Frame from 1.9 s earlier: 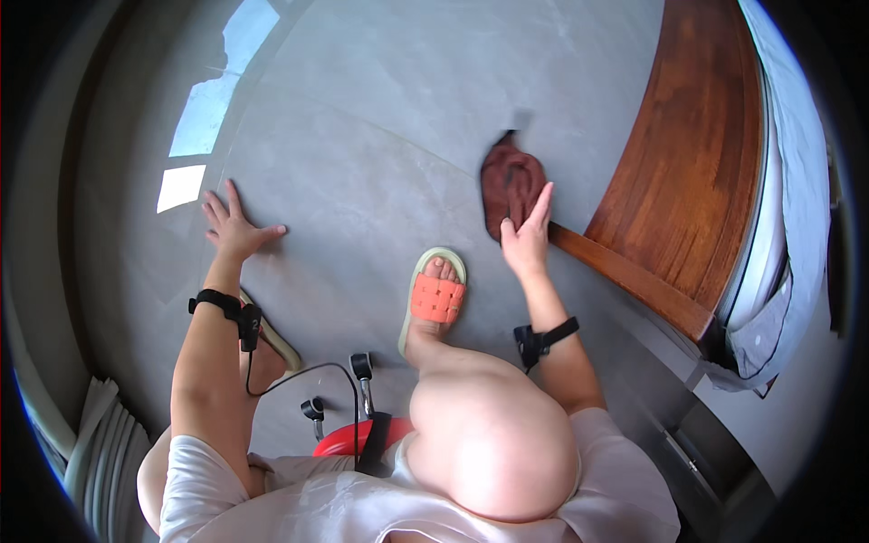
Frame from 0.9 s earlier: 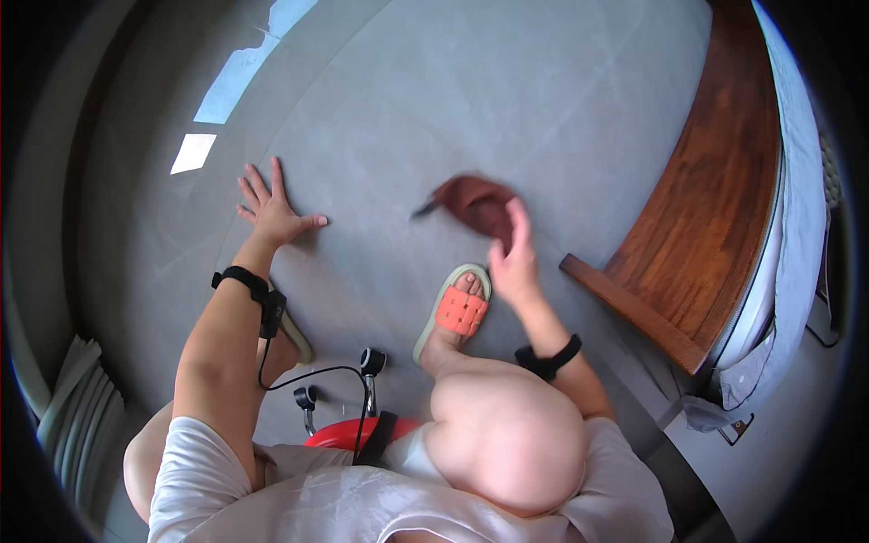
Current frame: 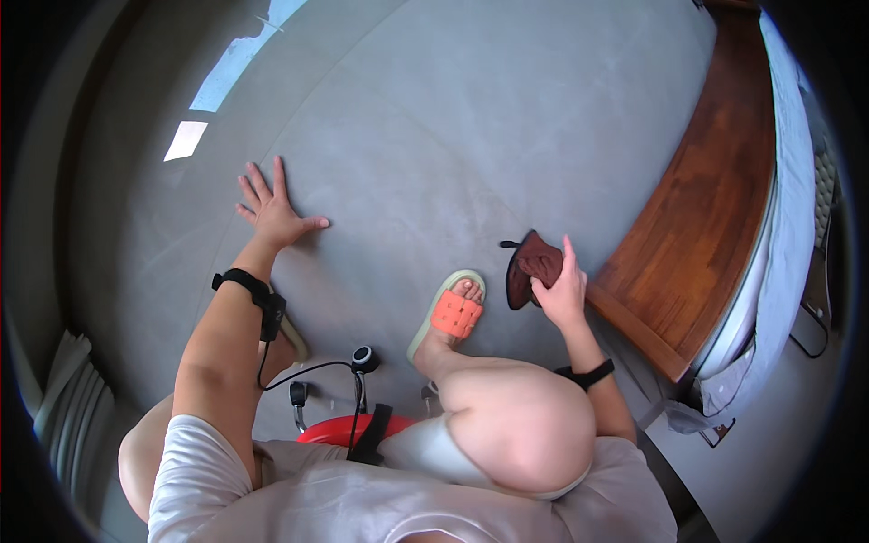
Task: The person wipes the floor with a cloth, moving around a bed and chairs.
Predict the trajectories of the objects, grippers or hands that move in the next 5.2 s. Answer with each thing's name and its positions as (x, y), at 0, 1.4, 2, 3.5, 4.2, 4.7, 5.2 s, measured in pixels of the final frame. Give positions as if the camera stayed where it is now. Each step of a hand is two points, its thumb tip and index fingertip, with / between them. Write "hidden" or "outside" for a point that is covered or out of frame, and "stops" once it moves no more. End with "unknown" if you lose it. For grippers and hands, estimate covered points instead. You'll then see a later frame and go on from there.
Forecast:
brown cleaning cloth: (534, 269) (547, 197) (528, 205) (401, 251) (353, 190) (455, 179) (466, 187)
right hand: (539, 273)/(570, 233) (558, 181)/(556, 162) (537, 192)/(538, 167) (409, 264)/(381, 249) (371, 223)/(337, 208) (447, 177)/(432, 144) (465, 183)/(444, 155)

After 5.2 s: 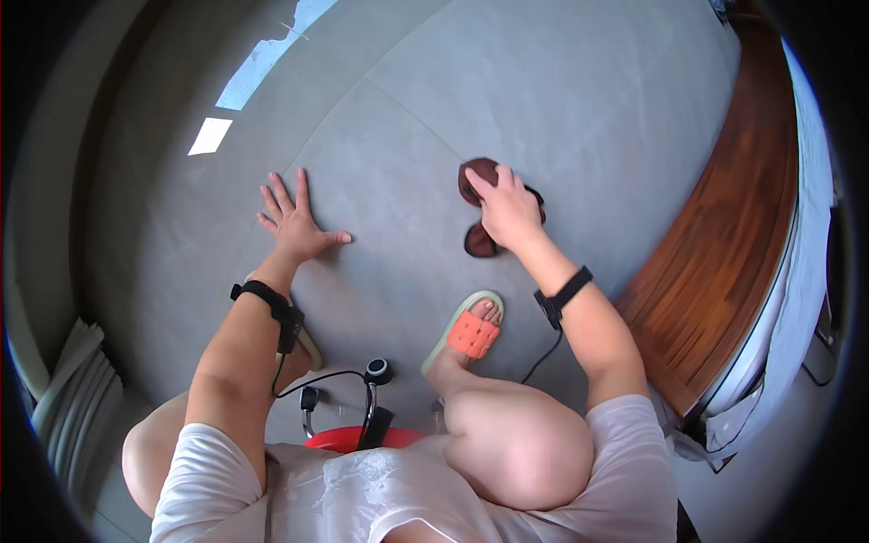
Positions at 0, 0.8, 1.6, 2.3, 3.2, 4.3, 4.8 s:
brown cleaning cloth: (489, 201) (470, 170) (453, 164) (526, 247) (559, 258) (544, 194) (339, 283)
right hand: (487, 197)/(468, 167) (467, 166)/(442, 140) (442, 153)/(429, 126) (528, 242)/(520, 211) (539, 244)/(572, 229) (501, 203)/(553, 187) (382, 290)/(356, 290)

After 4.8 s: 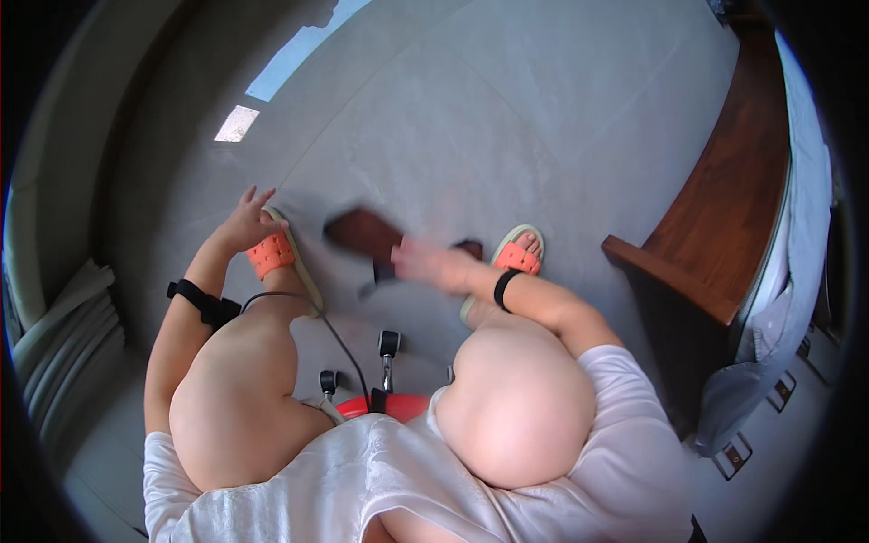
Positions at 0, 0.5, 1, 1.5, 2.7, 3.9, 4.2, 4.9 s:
brown cleaning cloth: (383, 244) (545, 141) (333, 123) (337, 139) (336, 104) (365, 127) (253, 142) (393, 70)
left hand: (273, 227)/(262, 191) (279, 220)/(247, 184) (284, 207)/(256, 170) (340, 187)/(312, 138) (318, 145)/(337, 108) (340, 168)/(370, 158) (255, 180)/(260, 144) (395, 116)/(427, 82)
right hand: (426, 252)/(400, 252) (528, 126)/(549, 105) (376, 154)/(343, 151) (360, 162)/(351, 130) (444, 160)/(444, 114) (434, 168)/(433, 128) (428, 152)/(427, 112) (479, 214)/(477, 199)

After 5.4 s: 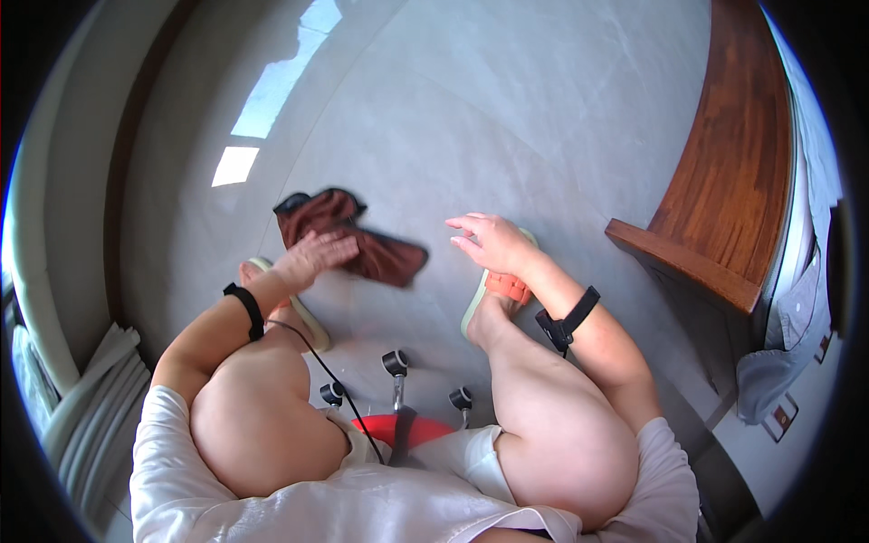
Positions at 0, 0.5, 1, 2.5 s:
brown cleaning cloth: (346, 238) (284, 174) (228, 175) (340, 187)
left hand: (317, 263)/(357, 250) (292, 230)/(278, 193) (270, 191)/(241, 168) (277, 286)/(269, 255)
right hand: (459, 239)/(453, 222) (463, 234)/(461, 217) (462, 226)/(461, 215) (344, 206)/(317, 172)

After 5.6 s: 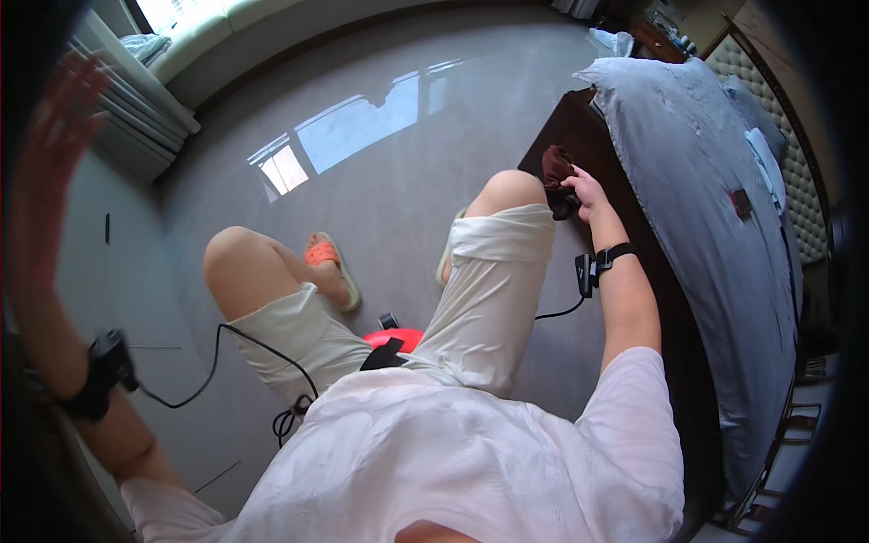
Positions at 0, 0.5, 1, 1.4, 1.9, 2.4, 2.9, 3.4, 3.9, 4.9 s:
brown cleaning cloth: (558, 181) (518, 186) (498, 190) (484, 181) (435, 160) (418, 216) (377, 180) (434, 192) (408, 221) (505, 264)
right hand: (561, 178)/(560, 160) (523, 186)/(521, 171) (499, 182)/(499, 171) (487, 171)/(497, 167) (423, 171)/(420, 153) (427, 217)/(415, 209) (385, 194)/(369, 187) (447, 196)/(432, 186) (419, 233)/(400, 228) (513, 272)/(499, 261)

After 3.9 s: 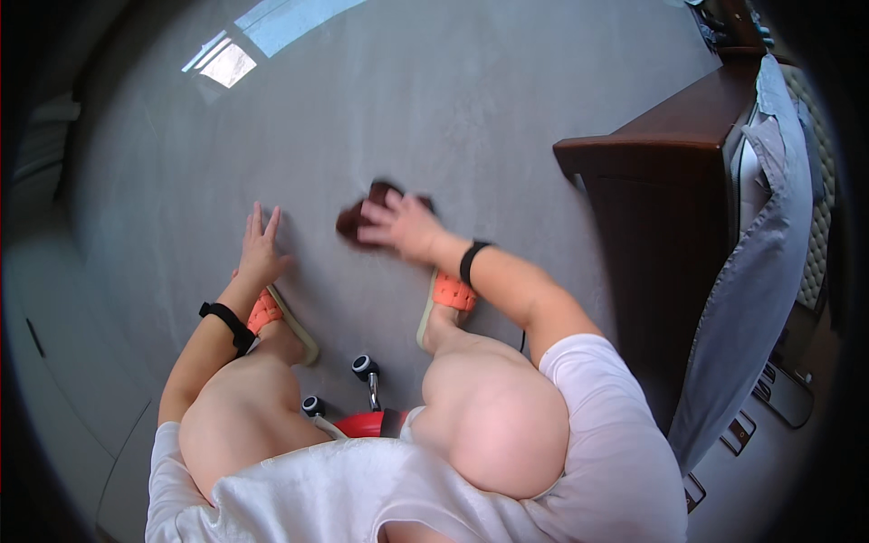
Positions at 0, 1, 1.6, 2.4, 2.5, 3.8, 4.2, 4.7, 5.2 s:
brown cleaning cloth: (380, 217) (509, 269) (476, 166) (516, 218) (509, 200) (373, 280) (373, 298) (388, 281) (474, 265)
left hand: (288, 259)/(280, 204) (283, 250)/(273, 202) (305, 282)/(308, 244) (280, 265)/(274, 234) (281, 263)/(275, 232) (239, 295)/(225, 270) (224, 388)/(205, 367) (230, 394)/(216, 378) (276, 345)/(255, 321)
right hand: (396, 236)/(368, 230) (516, 280)/(503, 266) (468, 188)/(468, 158) (501, 209)/(535, 203) (485, 203)/(515, 190) (394, 270)/(363, 271) (397, 305)/(360, 280) (399, 289)/(374, 247) (457, 261)/(485, 233)

